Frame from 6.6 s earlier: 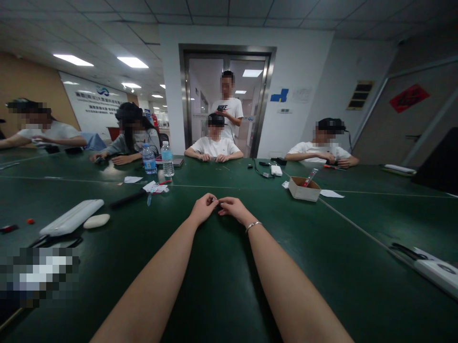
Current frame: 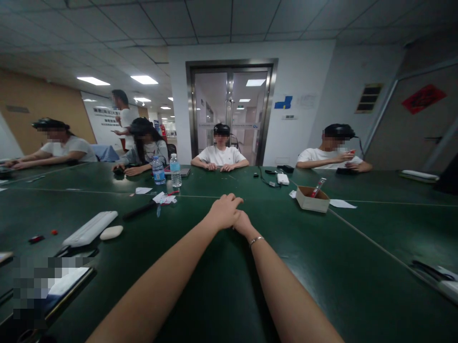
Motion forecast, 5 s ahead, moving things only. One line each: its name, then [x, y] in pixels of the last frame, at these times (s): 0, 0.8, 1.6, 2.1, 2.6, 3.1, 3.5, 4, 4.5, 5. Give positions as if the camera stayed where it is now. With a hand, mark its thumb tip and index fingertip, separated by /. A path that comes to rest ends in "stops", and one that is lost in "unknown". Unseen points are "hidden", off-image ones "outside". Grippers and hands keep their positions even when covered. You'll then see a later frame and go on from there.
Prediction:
left hand: [239, 211]/[243, 204] [224, 212]/[225, 210] [223, 209]/[225, 206] [221, 207]/[222, 204] [221, 209]/[222, 205] [221, 211]/[222, 208] [220, 213]/[223, 209] [220, 213]/[221, 215] [221, 213]/[218, 222] [220, 215]/[221, 217]
right hand: [230, 220]/[227, 220] [222, 217]/[220, 214] [223, 217]/[221, 213] [225, 213]/[225, 209] [226, 215]/[227, 209] [225, 221]/[224, 212] [225, 219]/[225, 214] [225, 222]/[225, 215] stops

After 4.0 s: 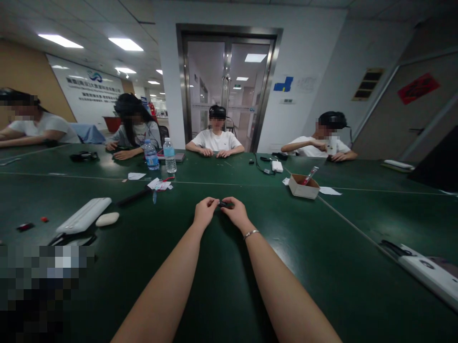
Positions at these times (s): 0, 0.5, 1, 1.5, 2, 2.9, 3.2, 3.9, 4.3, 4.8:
left hand: [218, 200]/[218, 203] [218, 201]/[215, 209] [217, 203]/[218, 204] [216, 202]/[216, 197] [220, 204]/[216, 193] [220, 205]/[218, 195] [220, 204]/[217, 196] [220, 205]/[219, 197] stops

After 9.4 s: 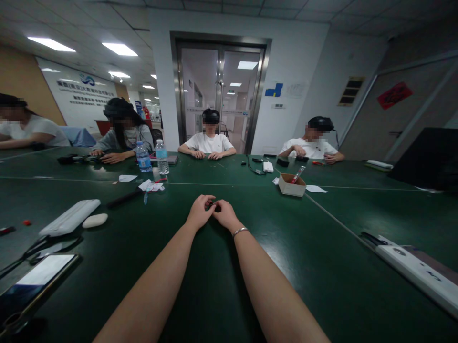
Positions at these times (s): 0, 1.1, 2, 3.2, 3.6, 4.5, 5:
left hand: [213, 206]/[216, 199] [211, 207]/[216, 199] [213, 206]/[214, 197] [213, 206]/[215, 199] [209, 208]/[216, 196] [210, 200]/[208, 203] [209, 197]/[207, 211]

